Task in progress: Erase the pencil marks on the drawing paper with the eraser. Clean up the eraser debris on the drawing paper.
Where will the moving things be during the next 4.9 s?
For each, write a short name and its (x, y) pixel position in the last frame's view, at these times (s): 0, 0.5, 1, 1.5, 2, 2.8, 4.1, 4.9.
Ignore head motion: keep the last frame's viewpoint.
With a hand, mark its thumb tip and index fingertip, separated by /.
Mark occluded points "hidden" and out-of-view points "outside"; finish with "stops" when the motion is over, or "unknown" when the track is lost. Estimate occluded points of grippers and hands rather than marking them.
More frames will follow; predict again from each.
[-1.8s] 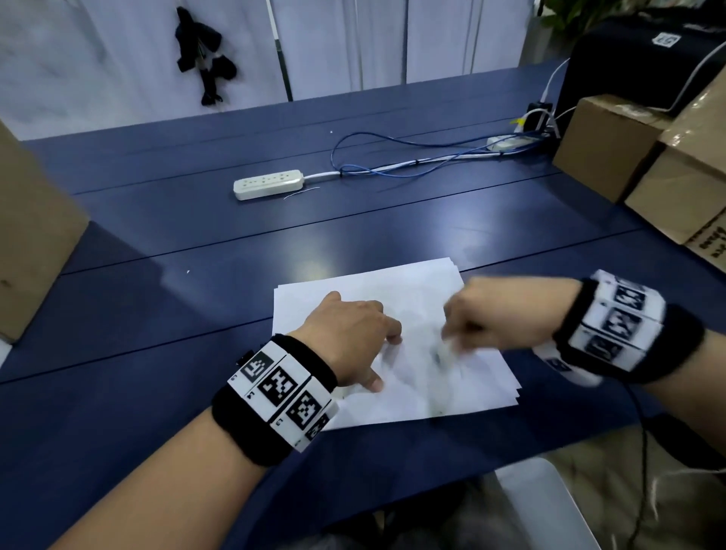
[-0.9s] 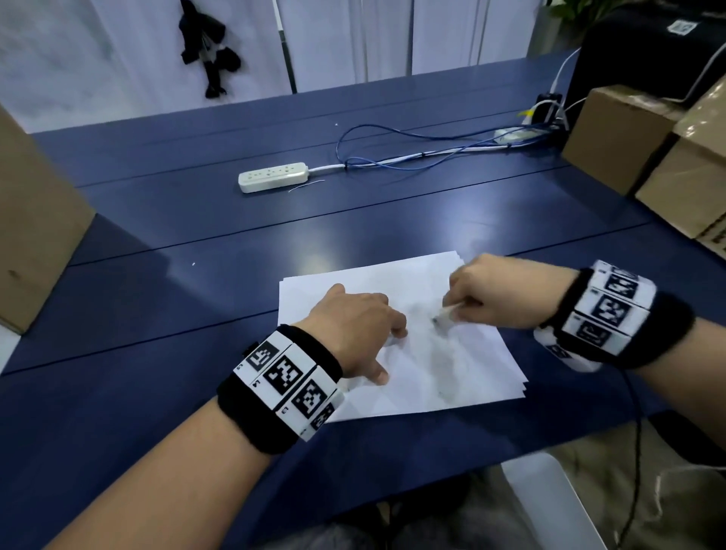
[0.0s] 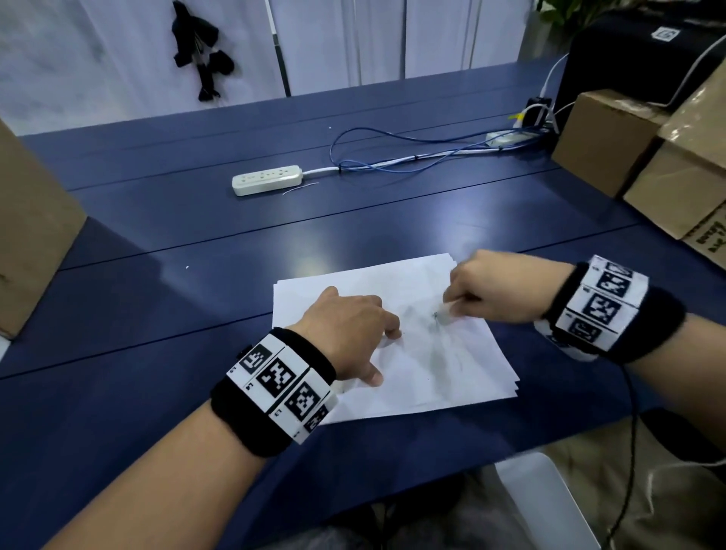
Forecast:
white eraser: (445, 313) (449, 323) (465, 362) (466, 366) (466, 353) (467, 361) (459, 331) (477, 361)
left hand: (387, 375)/(398, 331) (387, 374)/(395, 333) (386, 374)/(400, 331) (421, 377)/(428, 334) (420, 378)/(431, 334) (419, 381)/(427, 337) (415, 381)/(422, 296) (415, 379)/(418, 307)
right hand: (450, 319)/(462, 313) (447, 325)/(467, 322) (469, 360)/(481, 360) (471, 367)/(472, 367) (470, 351)/(473, 349) (473, 364)/(474, 363) (463, 338)/(469, 331) (476, 367)/(493, 360)

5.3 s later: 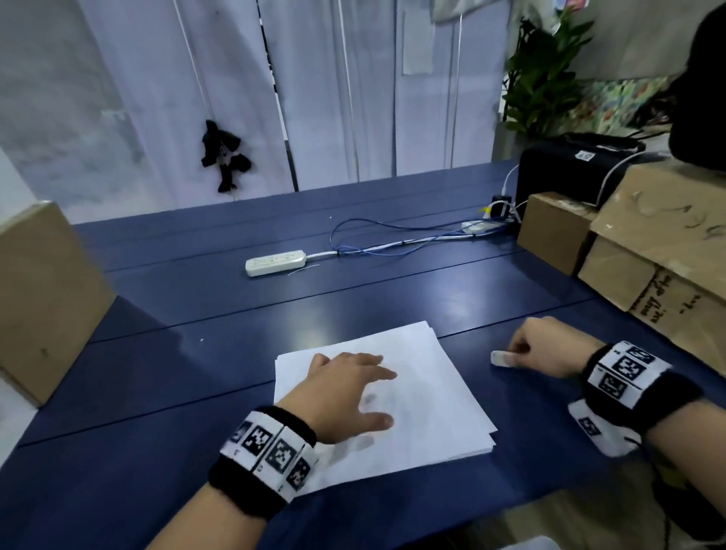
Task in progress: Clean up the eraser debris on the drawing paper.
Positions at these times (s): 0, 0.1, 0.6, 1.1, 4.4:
white eraser: (504, 358) (508, 359) (521, 360) stops
stack of white drawing paper: (380, 403) (380, 403) (371, 404) (377, 404) outside
left hand: (396, 419)/(397, 370) (361, 396)/(353, 365) (332, 418)/(292, 414) (325, 421)/(288, 415) outside
right hand: (492, 360)/(522, 369) (496, 355)/(537, 370) (432, 371)/(446, 364) (422, 369)/(435, 368) outside

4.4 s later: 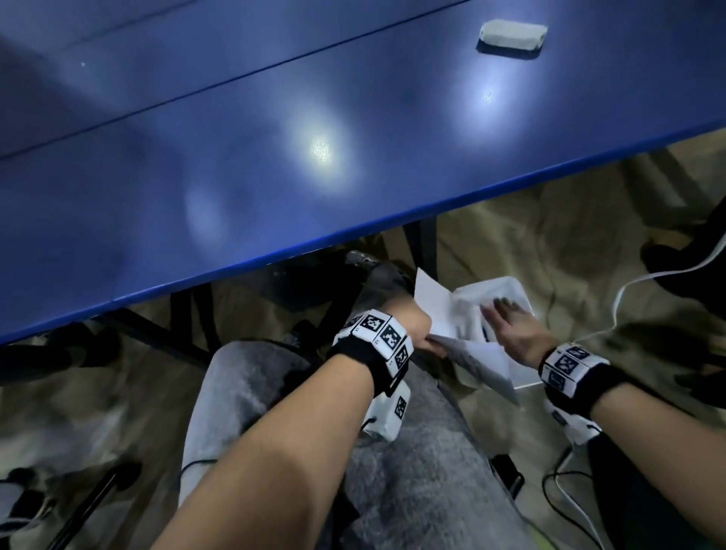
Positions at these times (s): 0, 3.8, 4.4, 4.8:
stack of white drawing paper: (467, 338) (463, 324) (454, 325) (414, 311)
left hand: (453, 335)/(417, 339) (436, 323)/(430, 318) (413, 318)/(409, 312) (345, 313)/(337, 304)
right hand: (481, 306)/(486, 311) (484, 329)/(493, 344) (485, 327)/(498, 344) (491, 290)/(500, 303)

